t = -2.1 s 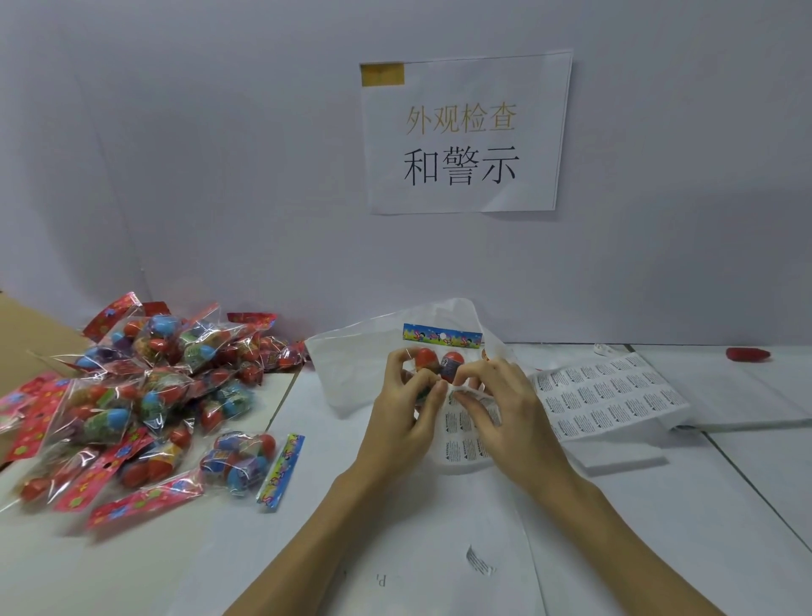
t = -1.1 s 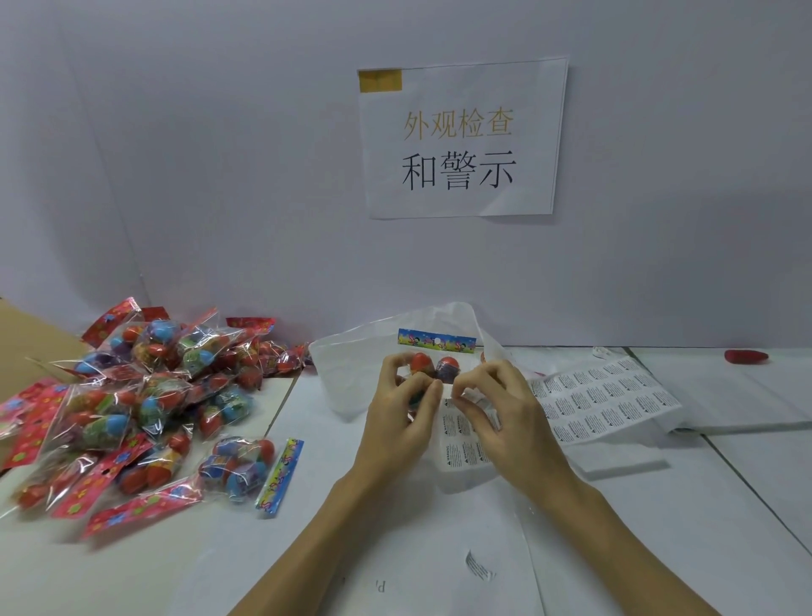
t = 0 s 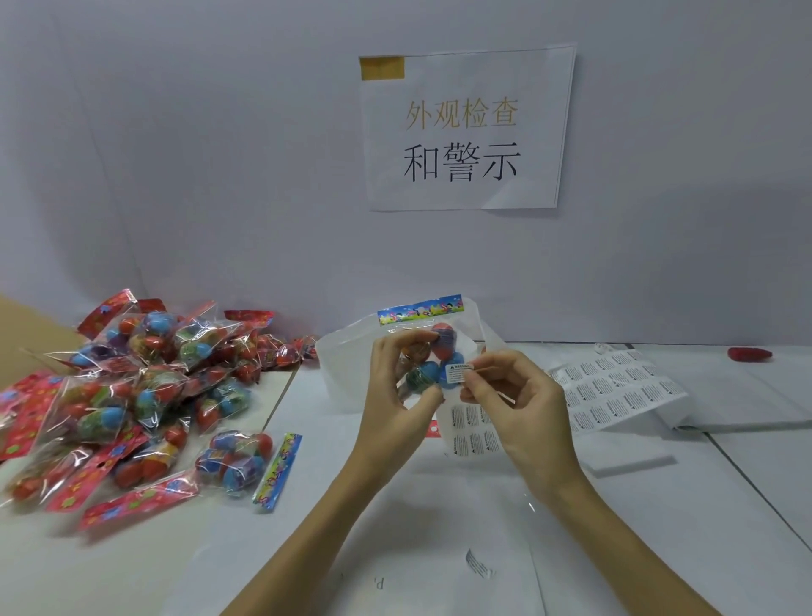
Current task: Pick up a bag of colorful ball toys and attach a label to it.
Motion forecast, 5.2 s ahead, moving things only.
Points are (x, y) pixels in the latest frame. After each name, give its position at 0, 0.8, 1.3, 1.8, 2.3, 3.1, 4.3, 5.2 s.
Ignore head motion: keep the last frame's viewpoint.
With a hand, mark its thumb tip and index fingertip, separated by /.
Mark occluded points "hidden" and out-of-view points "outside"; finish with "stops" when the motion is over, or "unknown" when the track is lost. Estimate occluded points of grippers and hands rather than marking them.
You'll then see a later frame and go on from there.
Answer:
bag of colorful balls with blue header: (428, 349) (441, 354) (442, 372) (459, 353) (492, 376) (450, 354) hidden hidden
bag of colorful balls with blue header: (245, 462) (245, 462) (245, 462) (245, 462) (245, 462) (245, 462) (245, 462) (278, 368)
small white label sticker: (457, 373) (463, 373) (467, 390) (465, 386) (475, 413) hidden hidden hidden
left hand: (440, 385)/(434, 337) (454, 376)/(439, 345) (425, 348)/(433, 350) (437, 355)/(436, 341) (460, 370)/(467, 362) (426, 343)/(413, 318) (326, 379)/(297, 365) (300, 371)/(300, 331)
right hand: (467, 374)/(473, 365) (466, 373)/(459, 371) (473, 375)/(471, 367) (479, 366)/(486, 347) (508, 352)/(488, 346) (471, 369)/(447, 366) (485, 373)/(446, 395) (482, 383)/(447, 398)

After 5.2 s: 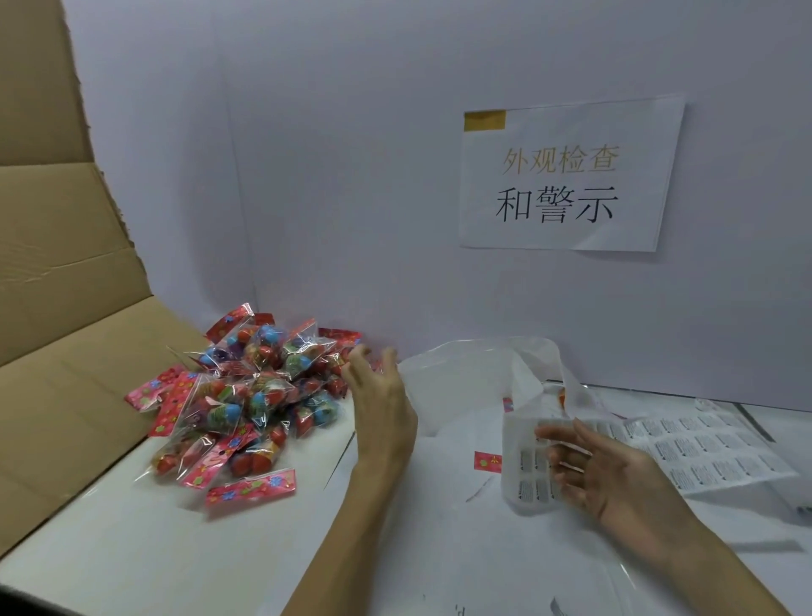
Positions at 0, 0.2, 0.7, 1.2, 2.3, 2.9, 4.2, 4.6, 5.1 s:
bag of colorful balls with blue header: (386, 388) (402, 363) (533, 432) (559, 447) (576, 440) (556, 460) (556, 422) (538, 418) (539, 439)
left hand: (388, 392)/(391, 355) (411, 345)/(400, 323) (498, 384)/(508, 369) (522, 403)/(532, 410) (541, 413)/(541, 399) (528, 401)/(541, 405) (519, 386)/(525, 373) (522, 393)/(514, 391) (523, 394)/(521, 398)
right hand: (572, 426)/(532, 437) (572, 428)/(532, 420) (544, 434)/(532, 416) (587, 409)/(575, 421) (582, 412)/(560, 418) (567, 433)/(556, 417) (602, 424)/(588, 431) (571, 423)/(563, 409) (554, 444)/(535, 429)

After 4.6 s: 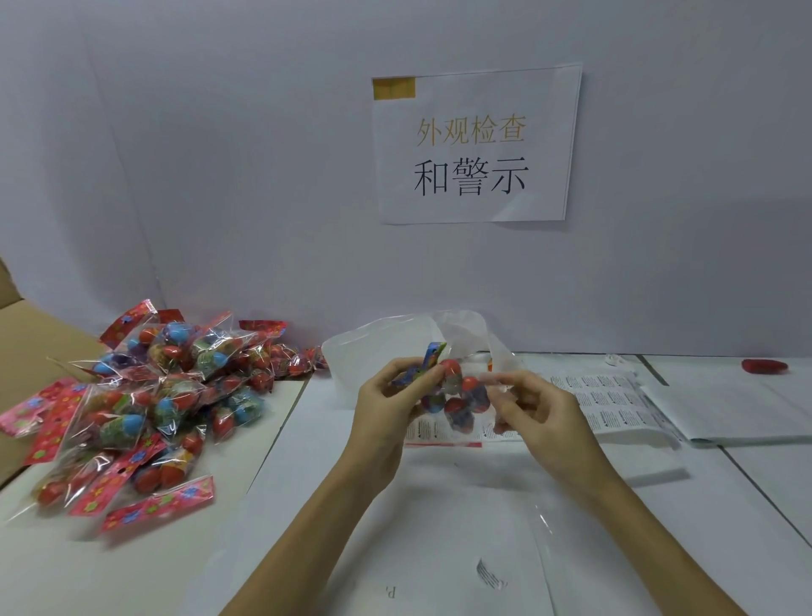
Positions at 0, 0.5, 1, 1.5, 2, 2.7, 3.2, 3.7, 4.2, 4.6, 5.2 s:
bag of colorful balls with blue header: (450, 390) (451, 411) (480, 393) (488, 416) (477, 391) (470, 379) (408, 359) (366, 355) (432, 367) (441, 374) (446, 376)
long white label sheet: (558, 387) (558, 387) (558, 387) (558, 387) (558, 387) (558, 387) (558, 387) (508, 409) (503, 420) (502, 426) (499, 428)
left hand: (441, 367)/(436, 366) (442, 368)/(443, 372) (457, 389)/(462, 382) (459, 385)/(467, 391) (497, 415)/(496, 383) (461, 385)/(442, 340) (412, 371)/(432, 372) (416, 372)/(396, 381) (449, 393)/(449, 400) (465, 400)/(457, 407) (447, 400)/(455, 403)
right hand: (490, 391)/(483, 378) (473, 414)/(457, 401) (497, 378)/(486, 364) (513, 380)/(502, 379) (501, 386)/(489, 372) (481, 420)/(477, 378) (493, 400)/(480, 373) (487, 430)/(463, 400) (485, 406)/(469, 377) (479, 413)/(475, 408) (481, 413)/(481, 413)

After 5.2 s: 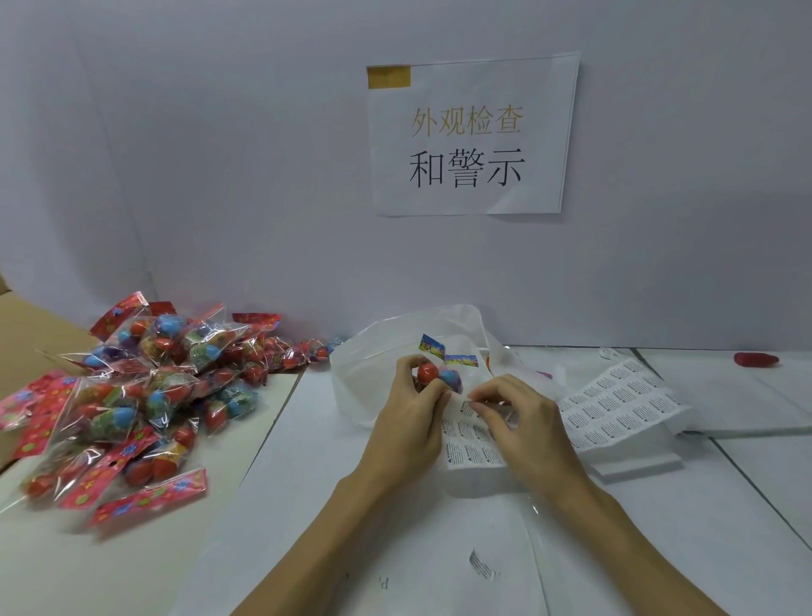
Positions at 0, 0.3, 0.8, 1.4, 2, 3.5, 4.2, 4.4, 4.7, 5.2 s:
long white label sheet: (492, 419) (486, 423) (487, 427) (486, 428) (484, 431) (479, 426) stops
left hand: (442, 392)/(450, 396) (453, 392)/(449, 398) (448, 387)/(449, 402) (447, 388)/(452, 401) (451, 390)/(454, 399) (454, 379)/(456, 387) stops
right hand: (475, 406)/(476, 406) (471, 406)/(466, 404) (467, 404)/(466, 399) stops

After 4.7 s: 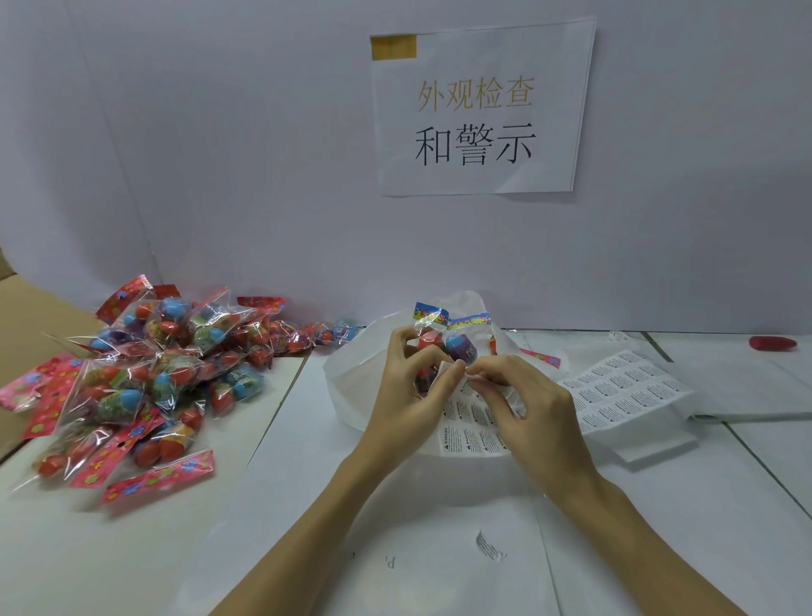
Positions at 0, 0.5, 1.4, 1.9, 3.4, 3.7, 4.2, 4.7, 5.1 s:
bag of colorful balls with blue header: (447, 340) (444, 345) (441, 341) (443, 342) (443, 358) (444, 360) (443, 359) (409, 349) (379, 312)
long white label sheet: (488, 406) (487, 409) (483, 408) (488, 410) (475, 422) (473, 428) (477, 425) (477, 407) (508, 417)
small white label sticker: hidden hidden hidden hidden hidden hidden hidden (468, 370) (509, 344)
left hand: (460, 359)/(463, 371) (459, 358)/(453, 380) (463, 365)/(458, 366) (458, 363)/(457, 371) (457, 358)/(462, 381) (460, 370)/(461, 394) (459, 368)/(456, 395) (443, 364)/(429, 374) (399, 319)/(360, 274)
right hand: (472, 381)/(474, 373) (471, 385)/(474, 378) (477, 382)/(479, 378) (475, 382)/(476, 377) (473, 395)/(465, 373) (470, 404)/(464, 392) (475, 395)/(473, 391) (483, 375)/(482, 378) (516, 350)/(517, 340)

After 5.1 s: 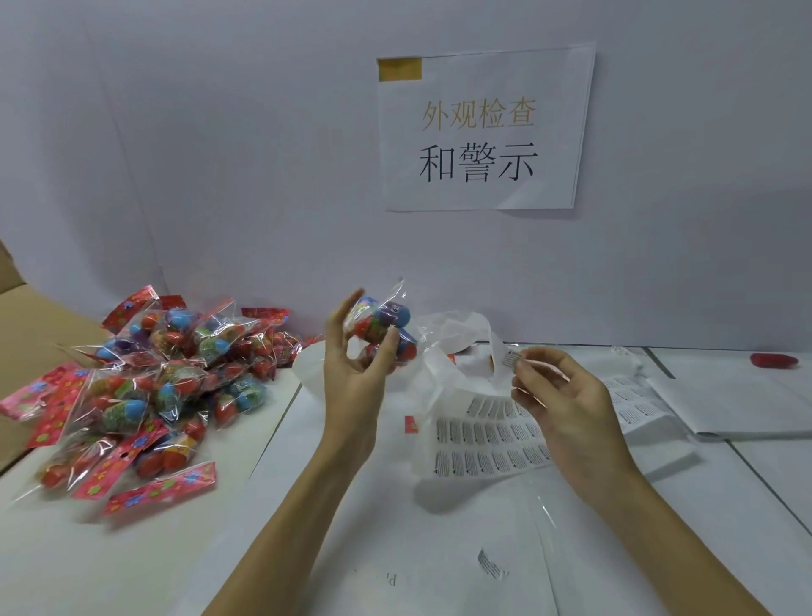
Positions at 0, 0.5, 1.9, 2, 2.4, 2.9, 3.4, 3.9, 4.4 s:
bag of colorful balls with blue header: (383, 326) (441, 344) (449, 353) (455, 355) (459, 356) (463, 356) (459, 351) (469, 355) (473, 352)
small white label sticker: (511, 359) (487, 371) (486, 377) (482, 380) (476, 388) (478, 389) (480, 381) (482, 382) hidden
left hand: (403, 333)/(365, 289) (445, 358)/(443, 333) (461, 371)/(469, 362) (461, 362)/(475, 362) (459, 361)/(472, 363) (466, 368)/(476, 364) (469, 372)/(472, 358) (473, 373)/(483, 359) (479, 374)/(481, 349)
right hand: (518, 366)/(519, 355) (498, 371)/(506, 332) (495, 375)/(509, 339) (494, 382)/(510, 341) (487, 390)/(511, 337) (486, 389)/(509, 340) (499, 365)/(493, 363) (491, 370)/(481, 381) (487, 379)/(481, 374)

